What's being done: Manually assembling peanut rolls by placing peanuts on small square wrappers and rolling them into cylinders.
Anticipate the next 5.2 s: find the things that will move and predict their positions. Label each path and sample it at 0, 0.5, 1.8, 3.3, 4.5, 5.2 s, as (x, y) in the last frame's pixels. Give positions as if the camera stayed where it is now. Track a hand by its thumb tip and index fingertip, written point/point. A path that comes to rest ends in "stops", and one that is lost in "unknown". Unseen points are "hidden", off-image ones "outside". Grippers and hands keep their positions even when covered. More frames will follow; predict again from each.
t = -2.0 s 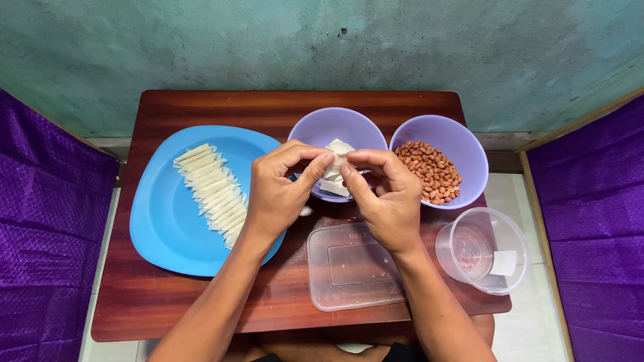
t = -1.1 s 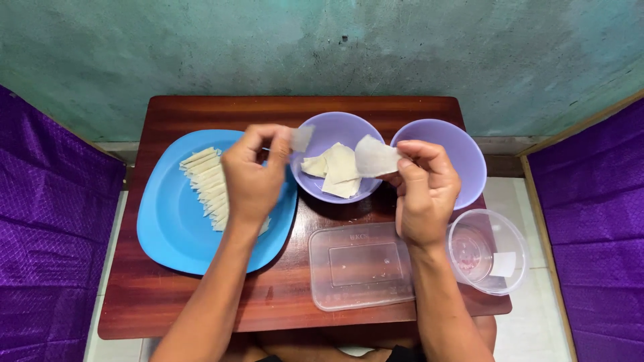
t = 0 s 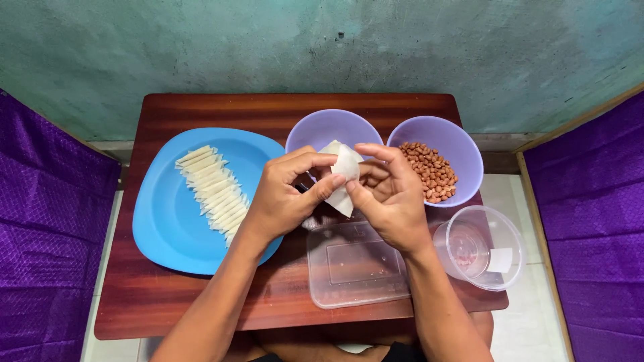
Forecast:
white wrapper for a peanut roll: (343, 179) (357, 214) (353, 255) (363, 257) (363, 257) (360, 247)
left hand: (341, 175)/(344, 162) (348, 193)/(351, 174) (352, 303)/(346, 265) (398, 196)/(399, 169) (398, 197)/(399, 170) (358, 266)/(359, 255)
right hand: (346, 184)/(357, 143) (369, 230)/(378, 193) (368, 271)/(366, 266) (444, 161)/(436, 161) (450, 156)/(445, 156) (379, 276)/(370, 263)

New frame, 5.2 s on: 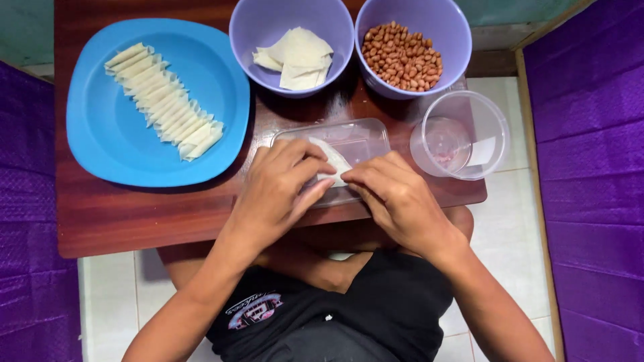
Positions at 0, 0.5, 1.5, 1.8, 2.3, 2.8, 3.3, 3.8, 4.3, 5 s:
white wrapper for a peanut roll: (333, 163) (324, 160) (322, 158) (321, 159) (323, 162) (321, 160) (318, 155) (317, 154) (318, 153) (322, 158)
left hand: (329, 183)/(330, 171) (324, 182)/(324, 178) (324, 183)/(323, 176) (323, 181)/(322, 179) (323, 181)/(322, 180) (320, 181)/(317, 171) (320, 176)/(318, 173) (318, 174)/(316, 169) (320, 174)/(317, 167) (321, 179)/(322, 173)
right hand: (354, 192)/(344, 179) (335, 175)/(331, 173) (332, 176)/(324, 168) (333, 179)/(326, 177) (335, 184)/(330, 180) (331, 177)/(328, 173) (327, 171)/(326, 171) (325, 169)/(325, 168) (325, 167)/(329, 167) (324, 182)/(324, 169)

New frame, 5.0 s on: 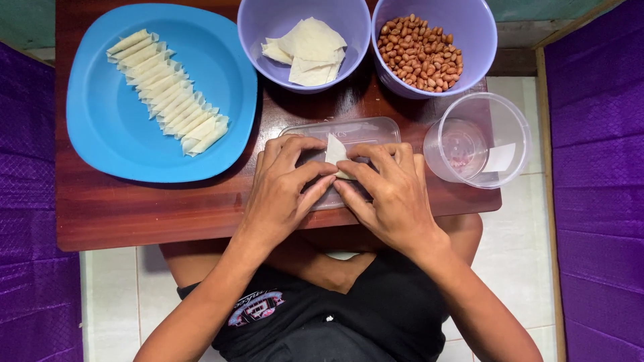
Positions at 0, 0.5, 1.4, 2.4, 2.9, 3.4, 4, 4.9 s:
right hand: (337, 181)/(338, 168) (353, 183)/(351, 180) (352, 170)/(351, 169) (343, 173)/(345, 173) (340, 176)/(340, 174) (338, 176)/(340, 174) (343, 173)/(345, 168) (333, 177)/(330, 177)

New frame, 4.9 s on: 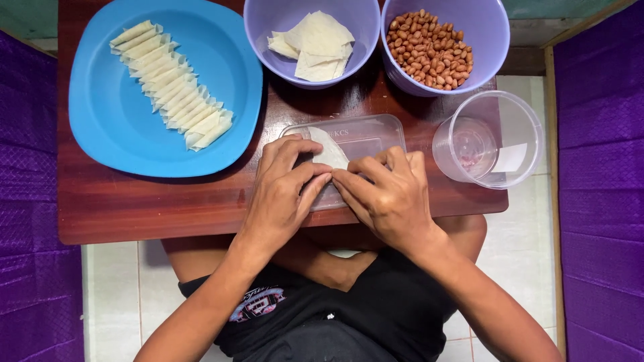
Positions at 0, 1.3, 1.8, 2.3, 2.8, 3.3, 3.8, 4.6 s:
white wrapper for a peanut roll: (330, 152) (324, 150) (320, 149) (319, 147) (320, 145) (318, 147) (318, 149) (315, 151)
left hand: (332, 174)/(330, 173) (326, 173)/(323, 167) (327, 171)/(322, 169) (325, 169)/(322, 165) (324, 168)/(321, 162) (322, 167)/(319, 165) stops
right hand: (339, 174)/(336, 173) (336, 168)/(341, 166) (336, 168)/(339, 165) (335, 165)/(341, 165) (334, 160)/(341, 163) (331, 160)/(334, 164) stops

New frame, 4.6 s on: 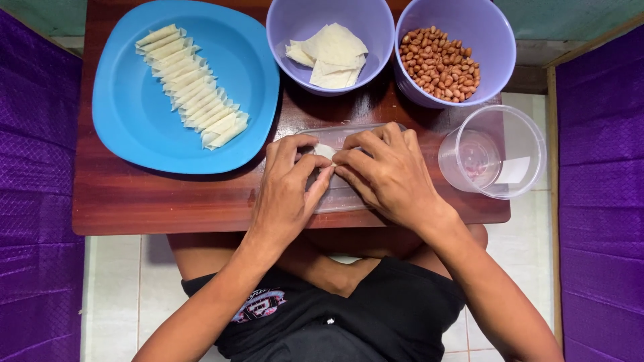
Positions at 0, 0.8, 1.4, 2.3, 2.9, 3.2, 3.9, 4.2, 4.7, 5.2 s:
white wrapper for a peanut roll: (325, 153) (326, 152) (327, 153) (316, 155) (351, 164) (354, 178) (339, 176) (337, 175) (362, 207) (343, 176)
left hand: (330, 169)/(326, 167) (332, 170)/(325, 170) (328, 165)/(324, 162) (304, 152)/(311, 141) (354, 172)/(347, 167) (360, 185)/(360, 159) (347, 179)/(345, 165) (343, 176)/(342, 166) (370, 208)/(366, 208) (352, 186)/(346, 178)
right hand: (339, 163)/(342, 162) (337, 159)/(346, 160) (335, 160)/(338, 160) (327, 153)/(324, 148) (358, 168)/(344, 164) (362, 179)/(340, 187) (362, 179)/(355, 168) (360, 184)/(359, 172) (366, 192)/(358, 184) (353, 192)/(348, 185)

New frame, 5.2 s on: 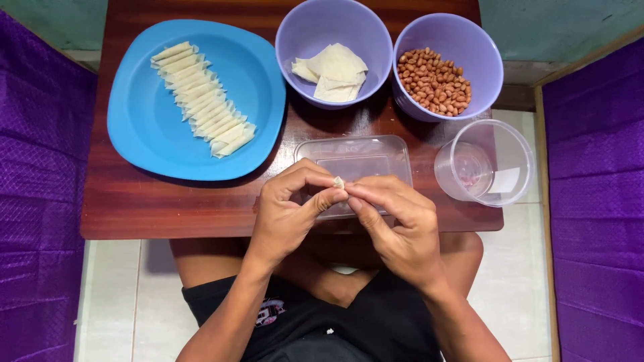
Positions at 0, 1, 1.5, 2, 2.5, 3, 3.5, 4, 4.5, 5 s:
white wrapper for a peanut roll: (339, 184) (208, 180) (196, 133) (208, 126) (197, 132) (196, 173) (223, 120) (214, 109) (211, 111) (194, 98)
blue plate of rolls: (196, 100) (196, 100) (196, 100) (196, 100) (196, 100) (201, 111) (193, 150) stops
left hand: (348, 194)/(342, 186) (195, 180)/(190, 174) (143, 146)/(139, 132) (140, 152)/(136, 139) (131, 140)/(73, 109) (132, 151)/(97, 111) (113, 167)/(83, 128) (188, 112)/(191, 95) (191, 107)/(194, 102) (153, 98)/(160, 93)
right hand: (349, 200)/(344, 192) (223, 190)/(217, 187) (202, 146)/(198, 139) (213, 139)/(210, 131) (202, 148)/(197, 140) (208, 185)/(203, 184) (231, 122)/(230, 119) (225, 102)/(232, 110) (216, 101)/(227, 110) (205, 92)/(210, 96)

